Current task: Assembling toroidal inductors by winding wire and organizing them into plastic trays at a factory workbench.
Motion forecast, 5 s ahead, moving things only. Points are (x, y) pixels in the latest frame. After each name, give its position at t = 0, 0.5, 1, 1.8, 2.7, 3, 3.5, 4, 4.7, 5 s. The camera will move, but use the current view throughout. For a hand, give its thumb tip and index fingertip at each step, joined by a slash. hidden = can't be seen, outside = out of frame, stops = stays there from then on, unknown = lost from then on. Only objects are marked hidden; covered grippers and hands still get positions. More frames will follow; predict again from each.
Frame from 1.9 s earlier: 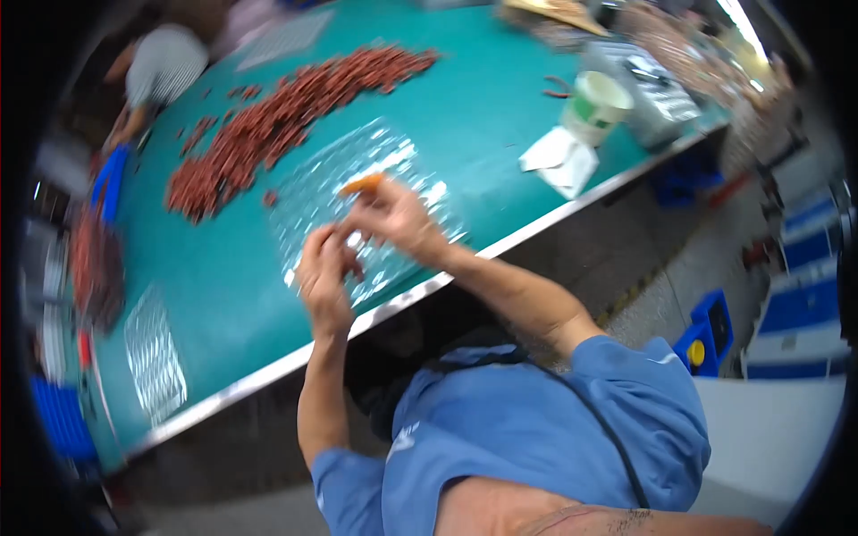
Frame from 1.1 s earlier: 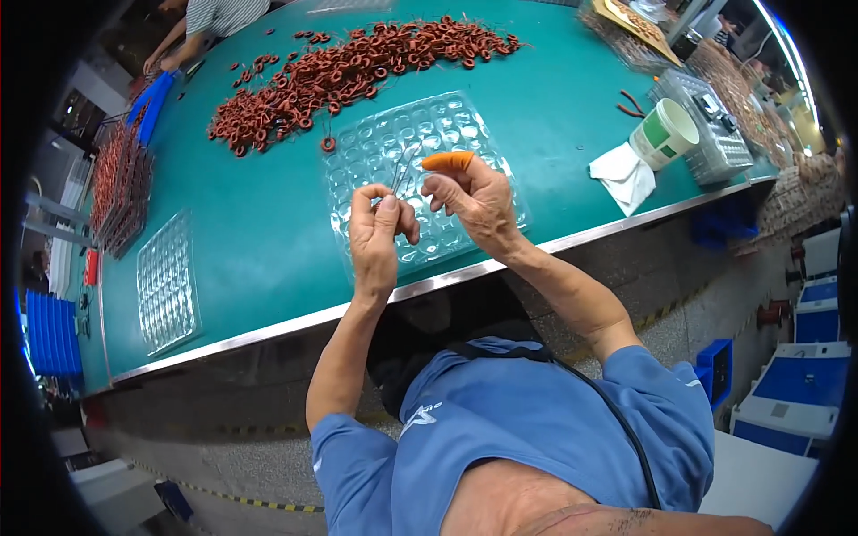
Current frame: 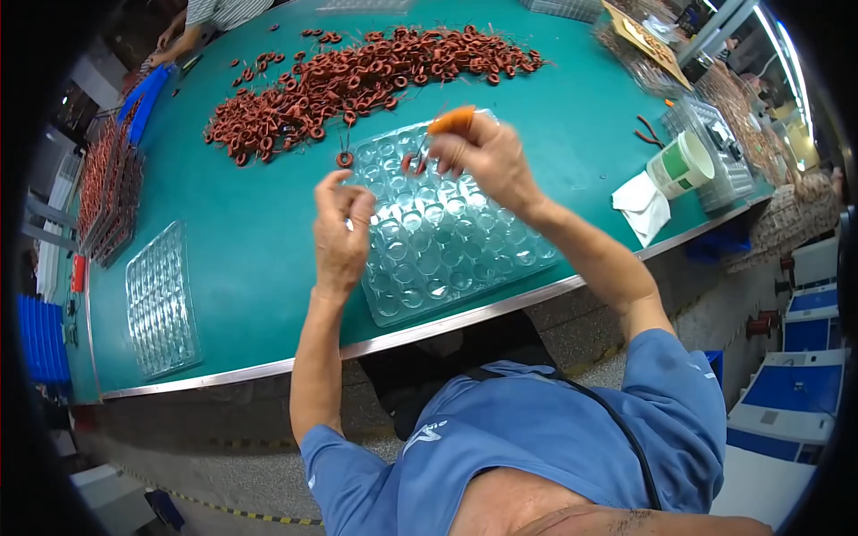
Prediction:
red wire-wound toroidal inductor: (413, 165) (375, 148) stops
red wire-wound toroidal inductor: hidden hidden hidden (537, 73) (525, 158) (523, 152) (466, 146) (473, 178) (448, 206) (452, 215)
left hand: (365, 192)/(350, 177) (357, 196)/(345, 182) (358, 199)/(353, 188) (382, 172)/(379, 158) (523, 142)/(533, 151) (514, 137)/(522, 148) (475, 137)/(487, 135) (474, 182)/(471, 166) (446, 207)/(450, 204) (455, 218)/(454, 204)
right hand: (436, 141)/(430, 133) (367, 133)/(358, 124) (478, 66)/(473, 55) (546, 49)/(543, 44) (536, 134)/(522, 136) (545, 147)/(546, 141) (538, 130)/(514, 128) (504, 172)/(487, 192) (476, 174)/(468, 196) (484, 206)/(465, 204)

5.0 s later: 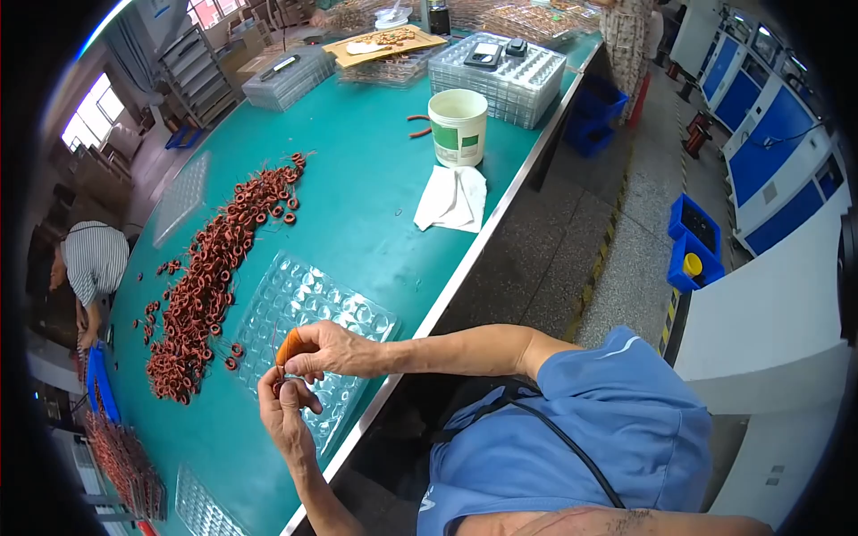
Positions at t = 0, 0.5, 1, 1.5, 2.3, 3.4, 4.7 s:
red wire-wound toroidal inductor: (283, 379) (296, 386) (315, 372) (289, 365) (301, 371) (267, 396) (270, 408)
left hand: (286, 379)/(286, 364) (305, 387)/(300, 366) (328, 366)/(330, 358) (298, 358)/(297, 353) (326, 366)/(305, 359) (278, 386)/(275, 372) (280, 390)/(290, 383)
right hand: (288, 363)/(286, 364) (305, 361)/(299, 354) (314, 322)/(313, 337) (301, 344)/(311, 346) (303, 346)/(319, 350) (274, 354)/(285, 362) (267, 343)/(270, 338)

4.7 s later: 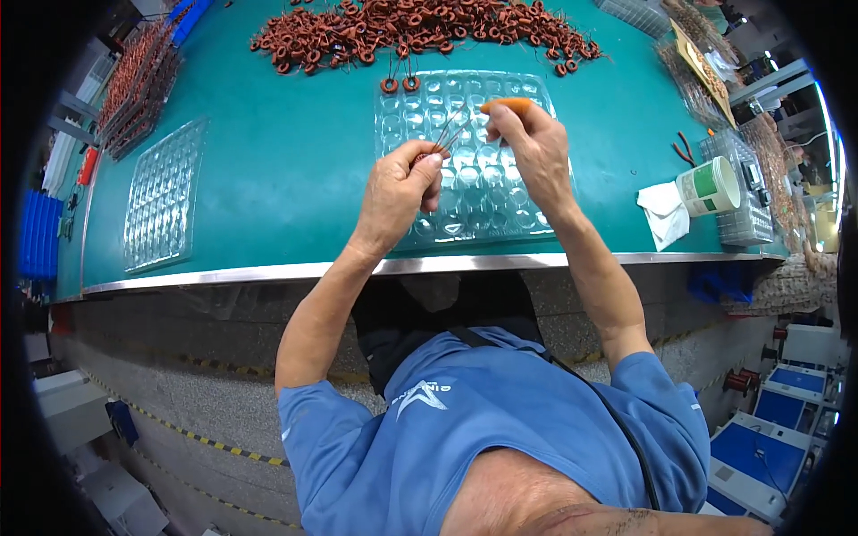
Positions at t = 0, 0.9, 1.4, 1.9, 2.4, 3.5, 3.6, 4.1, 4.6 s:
red wire-wound toroidal inductor: (428, 158) (434, 82) stops
red wire-wound toroidal inductor: hidden hidden hidden (570, 86) (531, 151) (504, 148) (498, 161) (488, 155) (488, 165)
left hand: (436, 156)/(447, 162) (390, 121)/(396, 113) (390, 124)/(397, 116) (488, 116)/(493, 68) (531, 128)/(540, 146) (517, 156)/(522, 145) (515, 170)/(520, 156) (508, 151)/(506, 150) (508, 176)/(506, 158)
right hand: (489, 113)/(481, 114) (433, 74)/(431, 61) (553, 68)/(554, 54) (577, 70)/(569, 70) (589, 141)/(576, 129) (571, 149)/(560, 141) (560, 130)/(531, 136) (562, 136)/(534, 134) (563, 154)/(533, 159)

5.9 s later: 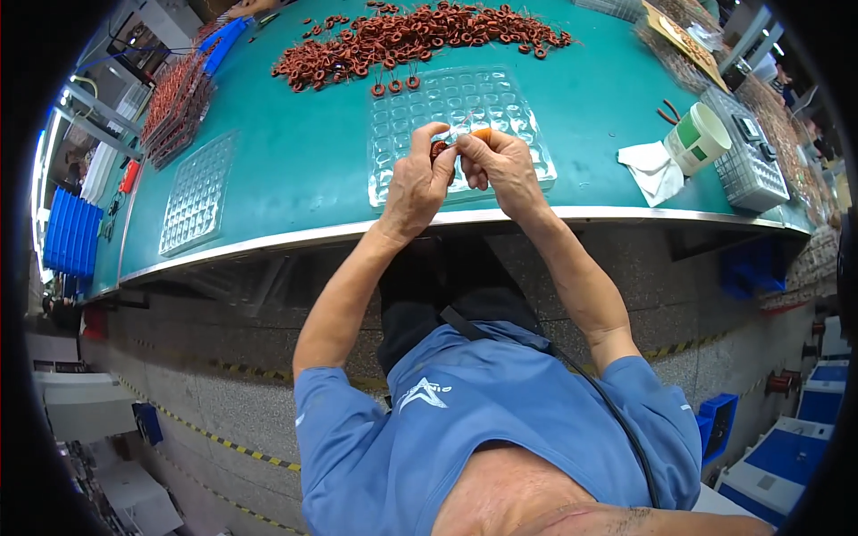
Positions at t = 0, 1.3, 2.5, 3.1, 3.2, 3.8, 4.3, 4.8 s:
red wire-wound toroidal inductor: (440, 150) (444, 149) (439, 41) (426, 77) stops
red wire-wound toroidal inductor: hidden hidden hidden hidden hidden hidden (529, 27) (413, 105)
left hand: (448, 148)/(443, 137) (449, 146)/(465, 147) (370, 177)/(364, 149) (379, 178)/(373, 149) (379, 174)/(372, 148) (386, 163)/(381, 143) (393, 159)/(388, 140) (403, 96)/(428, 97)
right hand: (464, 136)/(459, 151) (466, 136)/(462, 128) (450, 31)/(449, 32) (433, 69)/(426, 52) (455, 42)/(449, 24) (523, 51)/(517, 47) (530, 15)/(530, 15) (433, 89)/(424, 79)

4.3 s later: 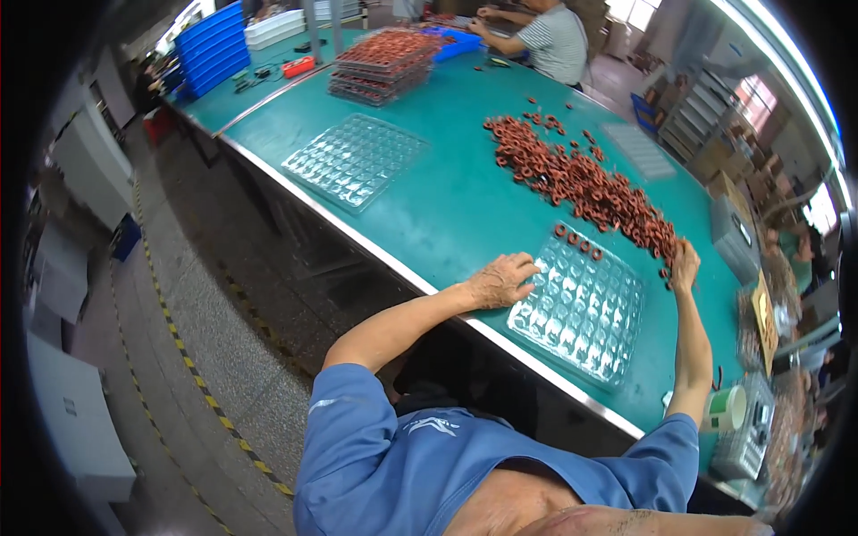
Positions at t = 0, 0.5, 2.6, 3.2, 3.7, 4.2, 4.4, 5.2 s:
red wire-wound toroidal inductor: (672, 251) (589, 278) (567, 286) (570, 293) (571, 299) (586, 300) (591, 310) (601, 316)
left hand: (528, 289)/(535, 273) (587, 271)/(595, 280) (569, 274)/(573, 291) (569, 287)/(573, 297) (575, 302)/(578, 303) (582, 303)/(583, 294) (578, 316)/(583, 305) (596, 317)/(601, 308)
right hand: (679, 243)/(679, 241) (604, 278)/(603, 265) (595, 287)/(588, 287) (605, 295)/(590, 297) (598, 300)/(592, 300) (594, 301)/(582, 307) (595, 304)/(585, 311) (611, 317)/(603, 323)

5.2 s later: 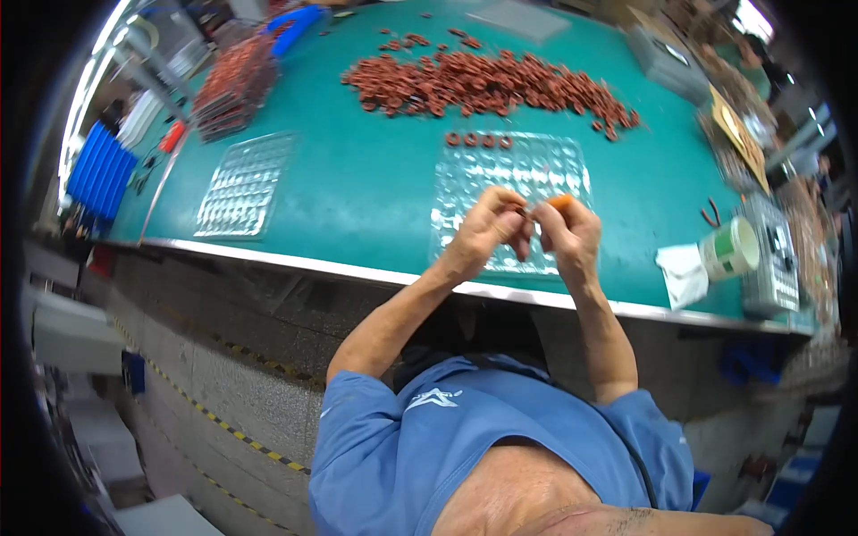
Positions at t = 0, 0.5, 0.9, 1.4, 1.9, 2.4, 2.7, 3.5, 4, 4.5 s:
red wire-wound toroidal inductor: (519, 214) (490, 211) (499, 209) (526, 142) stops
red wire-wound toroidal inductor: hidden hidden hidden hidden (598, 127) (605, 148) (637, 149) (561, 210) (549, 205) (541, 199)
left hand: (517, 216)/(522, 203) (496, 208)/(508, 208) (504, 207)/(511, 207) (450, 210)/(447, 189) (442, 214)/(446, 200) (452, 209)/(457, 193) (501, 204)/(506, 188) (565, 198)/(570, 212) (555, 197)/(563, 206) (538, 189)/(550, 195)
right hand: (540, 206)/(537, 216) (509, 199)/(509, 192) (518, 198)/(519, 189) (530, 127)/(527, 121) (600, 135)/(606, 125) (614, 147)/(620, 146) (639, 141)/(639, 147) (575, 219)/(579, 200) (576, 205)/(577, 199) (583, 173)/(565, 178)

